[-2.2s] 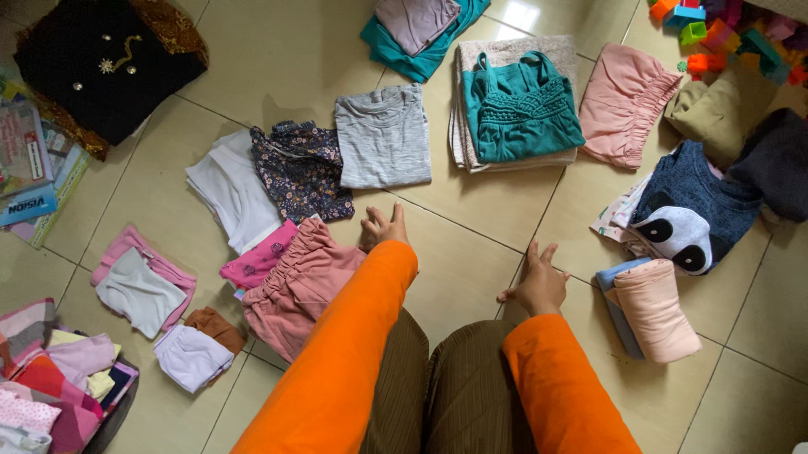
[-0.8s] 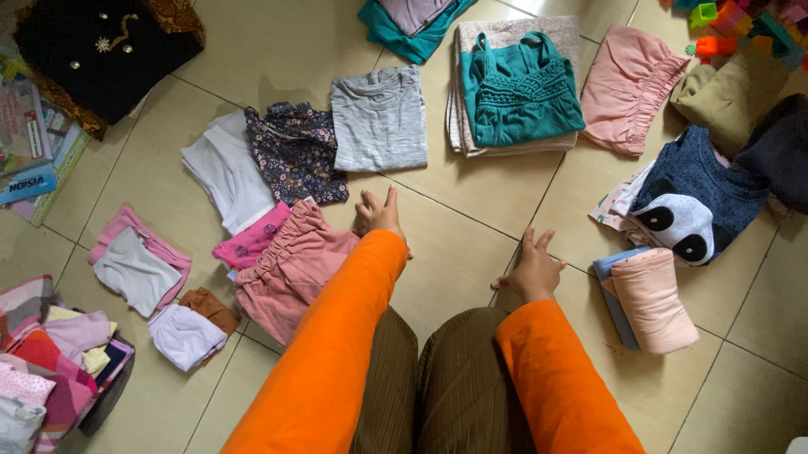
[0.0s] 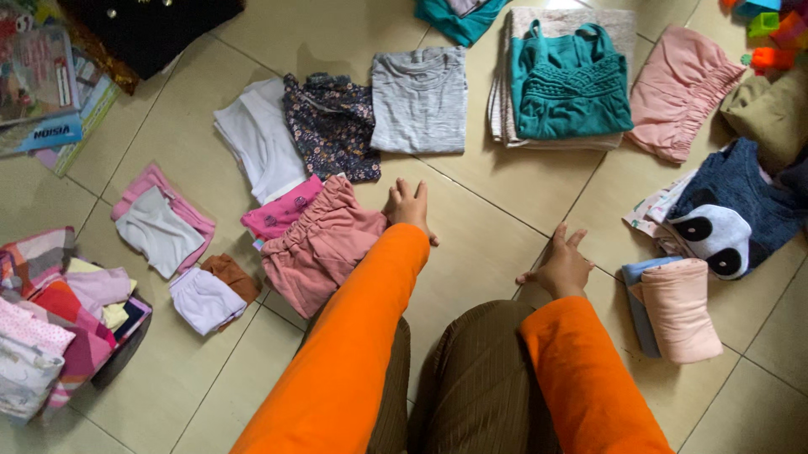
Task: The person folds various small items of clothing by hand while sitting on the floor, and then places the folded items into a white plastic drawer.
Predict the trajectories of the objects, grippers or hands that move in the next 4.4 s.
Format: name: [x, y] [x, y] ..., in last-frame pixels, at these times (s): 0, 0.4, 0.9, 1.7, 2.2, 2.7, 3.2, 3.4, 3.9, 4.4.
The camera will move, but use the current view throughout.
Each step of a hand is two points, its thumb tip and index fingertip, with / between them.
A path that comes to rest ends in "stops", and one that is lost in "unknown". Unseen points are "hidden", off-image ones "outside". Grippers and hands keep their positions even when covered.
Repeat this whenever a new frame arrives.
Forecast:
dusty rose shorts: [321, 243] [321, 243] [321, 243] [361, 176] [422, 178] [410, 180] [431, 187] [430, 183] [441, 156] [441, 156]
hot pink printed garment: [280, 211] [280, 211] [280, 211] [318, 214] [340, 216] [340, 214] [354, 210] [340, 196] [326, 202] [344, 183]
left hand: [434, 244]/[422, 181] [429, 200]/[412, 185] [286, 206]/[235, 211] [346, 192]/[344, 169] [406, 219]/[385, 204] [349, 232]/[358, 213] [346, 220]/[345, 200] [311, 207]/[309, 188] [295, 227]/[302, 194] [323, 191]/[329, 164]
right hand: [517, 284]/[567, 222] [526, 259]/[552, 221] [367, 208]/[393, 189] [390, 186]/[401, 171] [415, 203]/[420, 180] [380, 251]/[382, 195] [422, 224]/[428, 194] [397, 249]/[412, 202] [344, 186]/[344, 152] [376, 177]/[376, 184]

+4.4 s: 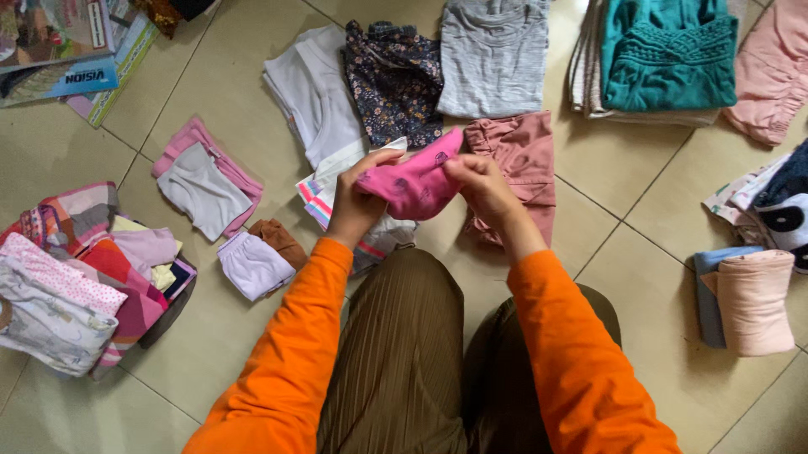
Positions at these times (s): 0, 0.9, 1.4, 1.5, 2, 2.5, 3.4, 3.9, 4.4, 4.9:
hot pink printed garment: [412, 180] [510, 214] [524, 205] [527, 209] [520, 177] [535, 170] [528, 179] stops
light pink shorts: [773, 71] [773, 71] [773, 71] [773, 71] [773, 71] [773, 71] [773, 71] [773, 71] outside [542, 161]
left hand: [386, 188]/[396, 157] [478, 175]/[483, 165] [478, 164]/[509, 165] [481, 159]/[513, 158] [504, 196]/[485, 195] [539, 202]/[552, 164] [726, 234]/[718, 216] [684, 180]/[683, 155] [678, 157]/[669, 163] [549, 184]/[541, 163]
right hand: [446, 172]/[442, 179] [541, 210]/[530, 184] [544, 207]/[573, 177] [547, 211]/[546, 193] [519, 189]/[554, 177] [548, 195]/[587, 172] [759, 213]/outside [767, 106]/[753, 117] outside [575, 224]/[587, 204]

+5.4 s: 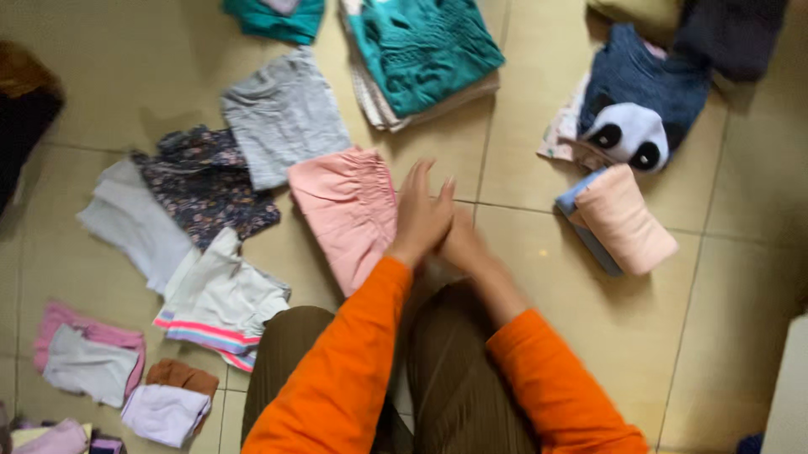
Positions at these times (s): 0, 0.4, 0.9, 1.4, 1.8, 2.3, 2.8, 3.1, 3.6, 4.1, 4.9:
dusty rose shorts: [347, 156] [347, 156] [347, 156] [347, 156] [347, 156] [347, 156] [347, 156] [382, 287] [371, 283] [457, 315] [764, 348]
light pink shorts: [347, 212] [347, 212] [347, 212] [347, 212] [347, 212] [347, 212] [347, 212] [340, 173] [351, 165] [487, 159] outside
navy folded pants: [732, 35] [732, 35] [755, 58] [753, 75] [562, 140] [382, 234] [358, 227] [357, 227] [344, 221] [473, 247] outside
left hand: [452, 180]/[432, 155] [711, 90]/[702, 63] [743, 52]/[741, 39] [764, 10]/[737, 41] [546, 141]/[546, 96] [358, 274]/[333, 230] [340, 251]/[340, 245] [337, 248]/[344, 246] [333, 241]/[337, 237] [472, 278]/[470, 248] outside
right hand: [428, 228]/[422, 212] [786, 60]/[805, 56] [784, 57]/[784, 95] [786, 98]/[807, 86] [603, 192]/[618, 158] [393, 264]/[405, 217] [362, 247]/[402, 217] [355, 249]/[368, 234] [359, 239]/[380, 230] [533, 306]/[546, 246] outside

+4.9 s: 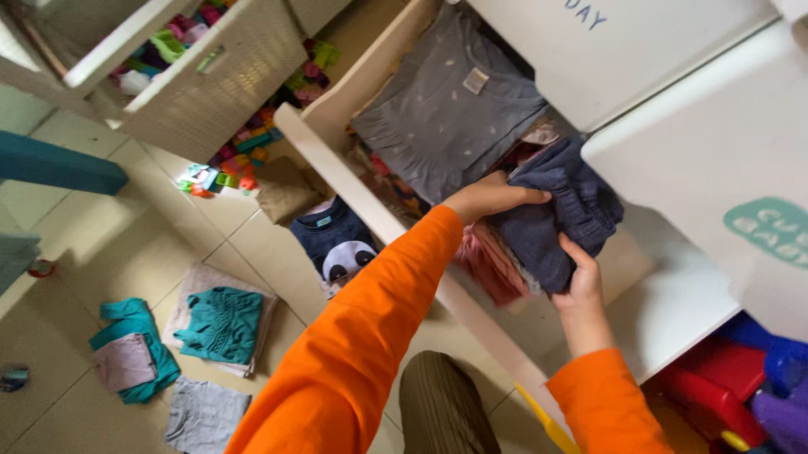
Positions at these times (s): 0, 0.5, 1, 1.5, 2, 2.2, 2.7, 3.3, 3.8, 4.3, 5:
dusty rose shorts: [490, 271] [516, 261] [540, 252] [540, 252] [540, 252] [540, 252] [540, 252] [540, 252] [540, 252] [540, 252] hidden
light pink shorts: [502, 252] [530, 244] [554, 237] [554, 237] [554, 237] [554, 237] [554, 237] [554, 237] [554, 237] [554, 237] hidden
navy folded pants: [558, 208] [561, 200] [584, 187] [584, 187] [584, 187] [584, 187] [584, 187] [584, 187] [584, 187] [584, 187] hidden
khaki folded pants: [288, 189] [288, 189] [288, 189] [288, 189] [294, 160] [288, 184] [523, 185] [563, 142] [564, 140] [483, 161] hidden
left hand: [542, 199]/[523, 198] [524, 224]/[501, 205] [323, 181]/[330, 176] [287, 209]/[303, 211] [271, 201]/[294, 202] [276, 203]/[271, 193] [476, 193]/[460, 178] [541, 163]/[540, 140] [530, 154]/[524, 139] [381, 208]/[387, 200] [303, 381]/[304, 368]
right hand: [564, 238]/[557, 220] [559, 202]/[569, 198] [362, 211]/[370, 191] [322, 181]/[346, 178] [302, 169]/[316, 169] [291, 207]/[331, 174] [527, 215]/[556, 186] [591, 150]/[626, 156] [568, 163]/[637, 173] [376, 201]/[399, 170] [289, 375]/[284, 372]

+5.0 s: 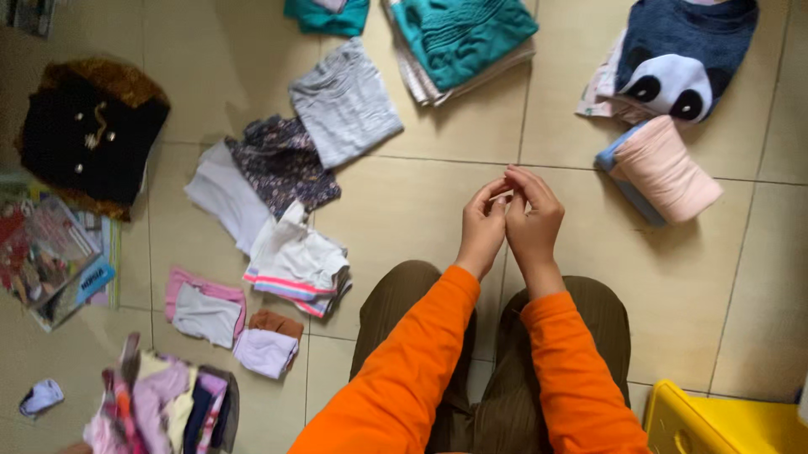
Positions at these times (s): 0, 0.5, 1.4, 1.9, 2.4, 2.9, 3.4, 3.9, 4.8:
peach and blue folded clothes bundle: [660, 170] [660, 170] [660, 170] [660, 170] [660, 170] [660, 170] [651, 165] [652, 175] outside
left hand: [502, 198]/[508, 183] [433, 188]/[426, 173] [422, 168]/[367, 156] [419, 157]/[369, 149] [421, 152]/[370, 143] [418, 157]/[370, 146] [548, 171]/[556, 174] [633, 158]/[622, 147] outside
right hand: [515, 184]/[510, 175] [475, 191]/[487, 167] [475, 186]/[511, 133] [484, 160]/[512, 124] [488, 156]/[517, 120] [494, 157]/[523, 120] [655, 161]/[690, 134] [648, 168]/[651, 158] outside

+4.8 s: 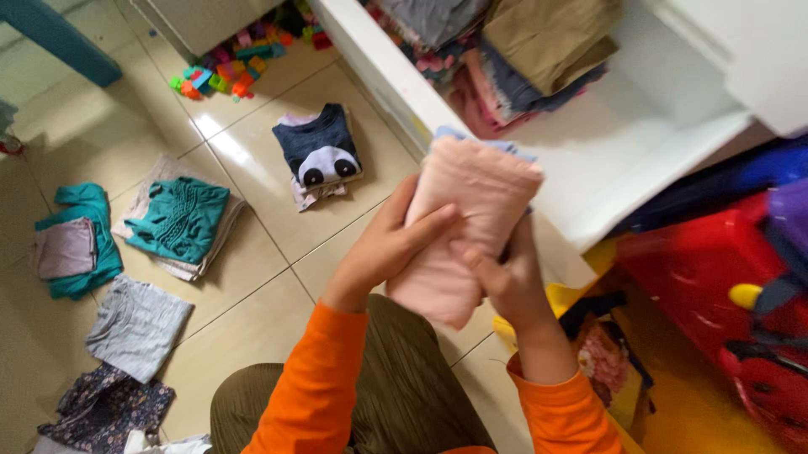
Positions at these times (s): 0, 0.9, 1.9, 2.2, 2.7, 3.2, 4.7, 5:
peach and blue folded clothes bundle: [465, 227] [369, 260] [290, 275] stops
light grey t-shirt: [138, 327] [138, 327] [138, 327] [138, 327] [154, 319] [154, 316] [113, 370] [113, 370]
dark floral top: [109, 411] [109, 411] [109, 411] [109, 411] [109, 411] [108, 408] [155, 311] [159, 319]
left hand: [451, 210]/[445, 174] [359, 284]/[355, 266] [270, 284]/[273, 283] [239, 277]/[243, 273] [184, 349]/[184, 364] [182, 387]/[160, 394] [202, 356]/[200, 358] [165, 450]/outside
right hand: [463, 248]/[490, 189] [370, 274]/[384, 242] [302, 255]/[322, 221] [250, 244]/[257, 220] [198, 307]/[214, 294] [211, 307]/[208, 294] [198, 305]/[198, 287] [165, 427]/[170, 406]

